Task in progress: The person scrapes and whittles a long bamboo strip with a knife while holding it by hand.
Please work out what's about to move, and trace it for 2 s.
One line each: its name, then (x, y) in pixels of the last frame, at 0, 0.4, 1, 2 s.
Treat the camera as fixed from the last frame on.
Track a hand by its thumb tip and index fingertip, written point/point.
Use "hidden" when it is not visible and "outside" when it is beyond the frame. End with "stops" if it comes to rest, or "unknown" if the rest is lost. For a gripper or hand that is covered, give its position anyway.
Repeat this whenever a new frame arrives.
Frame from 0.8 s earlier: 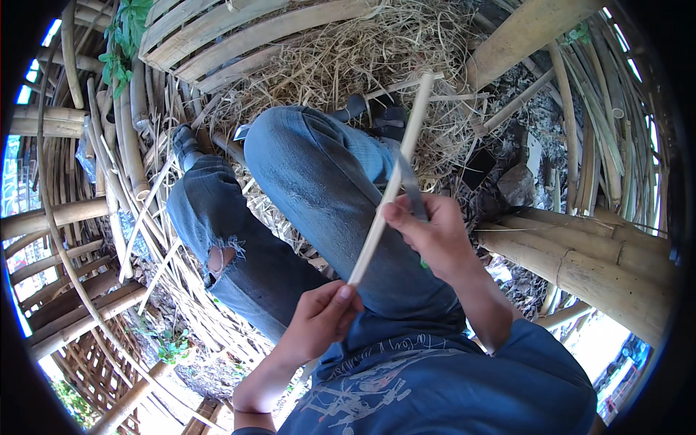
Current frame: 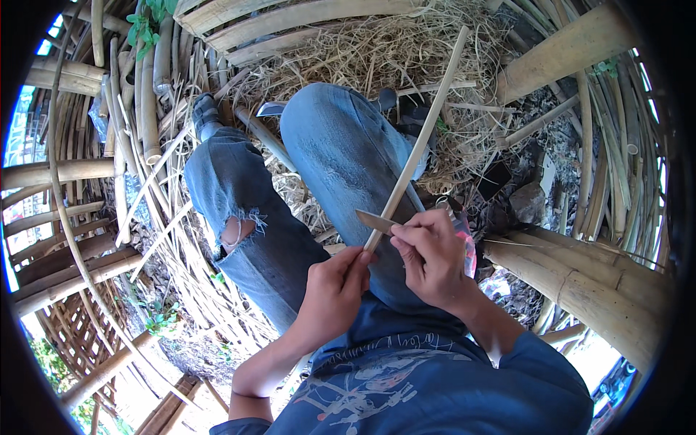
long bamboo strip: (421, 141) (417, 146) (406, 175) (352, 286)
left hand: (365, 255)/(373, 263) (368, 257)/(376, 266) (353, 300)/(360, 306) (293, 377)/(298, 381)

